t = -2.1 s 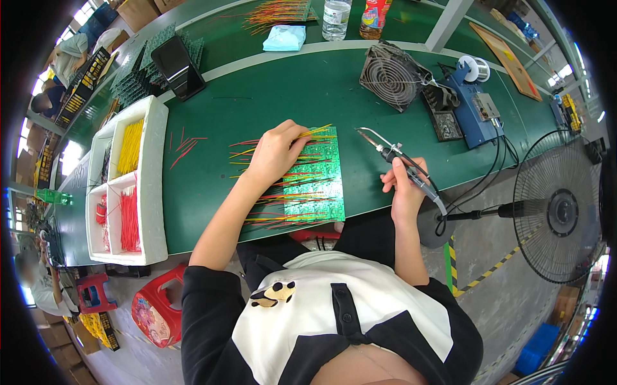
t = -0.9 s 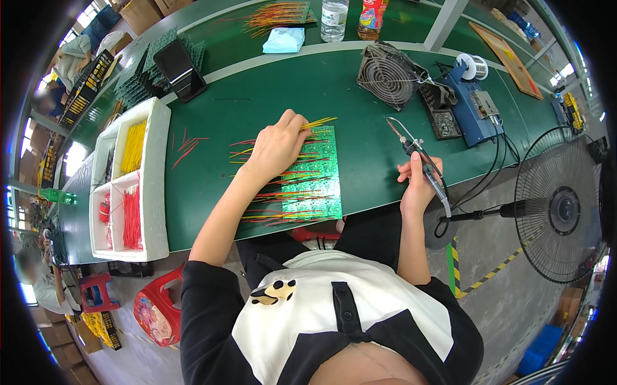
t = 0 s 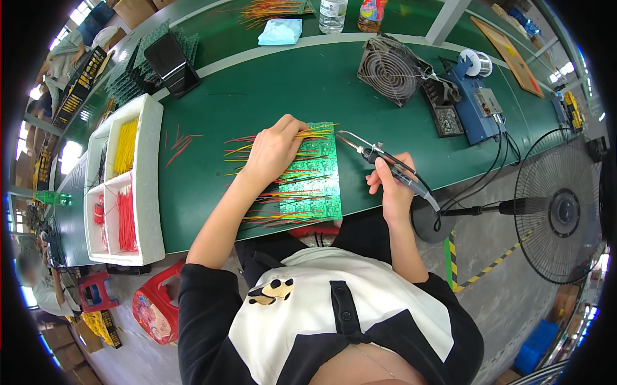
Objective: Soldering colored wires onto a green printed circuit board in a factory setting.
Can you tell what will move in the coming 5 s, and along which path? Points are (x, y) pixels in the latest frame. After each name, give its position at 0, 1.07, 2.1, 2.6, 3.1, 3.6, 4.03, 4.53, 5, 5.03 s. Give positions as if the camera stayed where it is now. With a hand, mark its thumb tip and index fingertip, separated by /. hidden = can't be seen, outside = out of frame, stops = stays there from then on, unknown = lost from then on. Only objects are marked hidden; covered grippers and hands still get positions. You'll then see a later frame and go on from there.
soldering iron with solder feeder: (386, 164) (390, 163) (385, 161) (385, 161) (385, 161) (404, 157) (426, 154) stops
bunch of yellow wires: (307, 132) hidden hidden (307, 131) (307, 132) (307, 132) (308, 132) (317, 165) (305, 143) (305, 144)

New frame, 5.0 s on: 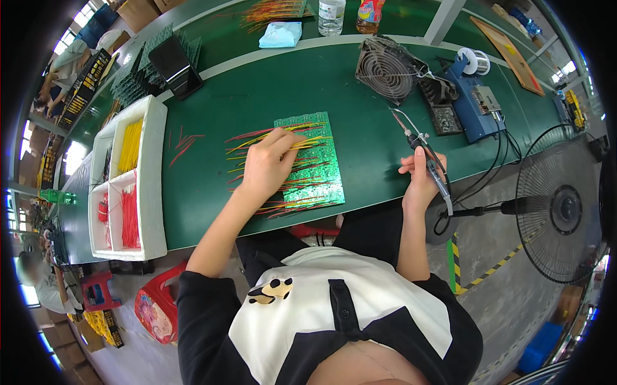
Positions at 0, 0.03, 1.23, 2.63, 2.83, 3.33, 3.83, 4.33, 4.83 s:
soldering iron with solder feeder: (424, 150) (424, 150) (382, 168) (420, 156) (421, 154) (406, 165) (400, 171) (385, 179) (380, 179)
bunch of yellow wires: (304, 142) (304, 143) (304, 147) (321, 173) (314, 155) (291, 124) (312, 152) stops
left hand: (296, 148)/(303, 140) (294, 148)/(302, 140) (297, 153)/(303, 141) (313, 180)/(313, 173) (309, 164)/(307, 160) (284, 134)/(288, 130) (303, 154)/(308, 150) stops
right hand: (420, 149)/(422, 152) (420, 149)/(420, 153) (376, 165)/(384, 173) (414, 154)/(417, 158) (416, 152)/(419, 156) (404, 164)/(408, 168) (397, 171)/(402, 176) (381, 180)/(389, 183) (377, 177)/(385, 182)

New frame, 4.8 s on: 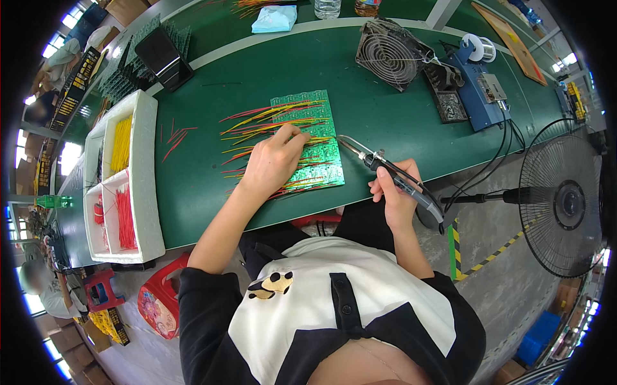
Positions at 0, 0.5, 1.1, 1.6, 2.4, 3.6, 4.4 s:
soldering iron with solder feeder: (385, 168) (416, 155) (394, 161) (392, 162) (416, 158) (401, 157) (439, 147)
bunch of yellow wires: (310, 140) (310, 138) (310, 137) (311, 138) (311, 137) (311, 138) (312, 161)
left hand: (300, 145)/(305, 138) (300, 143)/(304, 138) (300, 143)/(305, 138) (301, 144)/(305, 138) (301, 142)/(304, 138) (301, 142)/(305, 138) (307, 176)/(312, 167)
right hand: (382, 167)/(389, 172) (415, 155)/(417, 160) (391, 156)/(396, 163) (389, 156)/(395, 164) (415, 154)/(416, 162) (397, 155)/(402, 162) (438, 146)/(438, 150)

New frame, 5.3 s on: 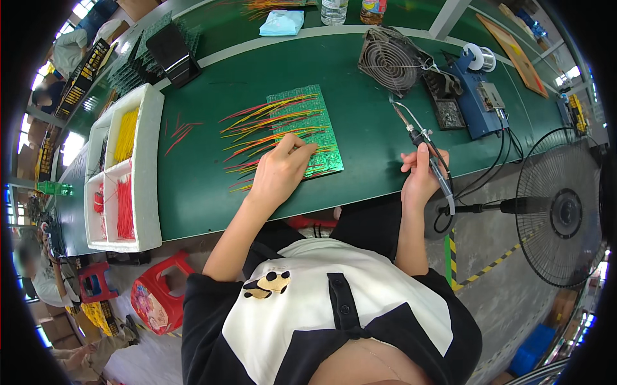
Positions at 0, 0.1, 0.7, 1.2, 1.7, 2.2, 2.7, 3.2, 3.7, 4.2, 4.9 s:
soldering iron with solder feeder: (424, 146) (425, 145) (405, 160) (390, 172) (387, 173) (401, 168) (433, 155) (429, 148) (427, 151) (406, 161) (395, 168)
green circuit board with wires: (304, 133) (304, 132) (304, 132) (304, 132) (304, 132) (304, 132) (304, 132) (298, 116) (297, 112) (300, 118) (300, 118)
bunch of yellow wires: (317, 149) (318, 150) (318, 149) (318, 149) (318, 149) (318, 149) (312, 151) (317, 165) (312, 134) (315, 146) (315, 142)
right hand: (424, 145)/(425, 148) (424, 145)/(425, 148) (403, 160)/(407, 165) (388, 172)/(396, 176) (383, 172)/(393, 176) (403, 166)/(406, 171) (435, 153)/(433, 158) (428, 147)/(429, 152) (426, 151)/(426, 157) (405, 161)/(410, 167) (392, 168)/(398, 174)

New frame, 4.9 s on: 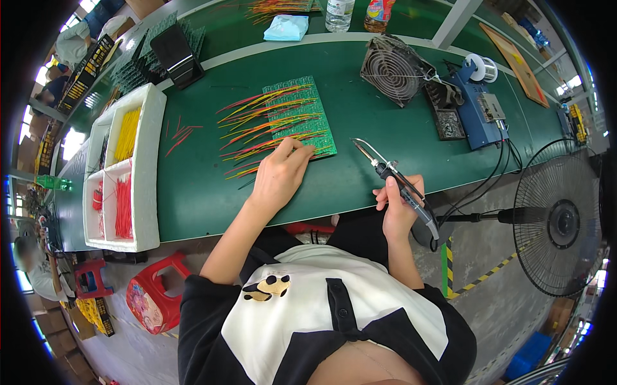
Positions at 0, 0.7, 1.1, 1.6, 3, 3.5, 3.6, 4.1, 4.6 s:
soldering iron with solder feeder: (393, 177) (384, 180) (381, 179) (383, 180) (434, 150) (432, 147) (433, 146) (426, 138) (433, 137)
bunch of red wires: hidden hidden hidden hidden hidden (124, 184) (114, 177) (103, 176) (122, 176)
right hand: (390, 177)/(397, 183) (381, 181)/(389, 185) (378, 180)/(386, 185) (379, 181)/(388, 184) (431, 144)/(431, 151) (429, 143)/(431, 151) (430, 142)/(431, 150) (424, 136)/(426, 144) (433, 135)/(432, 143)

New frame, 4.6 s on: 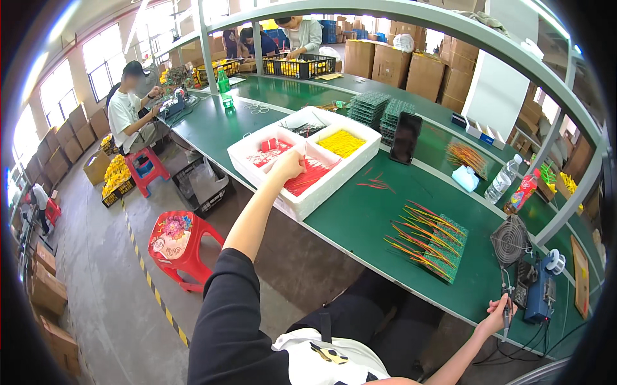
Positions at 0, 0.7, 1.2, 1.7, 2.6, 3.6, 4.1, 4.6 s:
soldering iron with solder feeder: (507, 296) (504, 294) (498, 314) (509, 308) (506, 293) (500, 286) (500, 286) (481, 284)
bunch of red wires: (304, 159) (293, 145) (360, 180) hidden (434, 191) (445, 243) stops
left hand: (305, 172)/(302, 170) (299, 150)/(294, 151) (447, 211)/(449, 205) (500, 280)/(505, 272) (431, 203)/(427, 202) (445, 243)/(445, 241) stops
right hand: (508, 294)/(504, 301) (504, 288)/(501, 294) (498, 298)/(497, 306) (507, 301)/(507, 307) (504, 288)/(503, 294) (498, 283)/(498, 290) (499, 283)/(497, 290) (480, 282)/(480, 289)

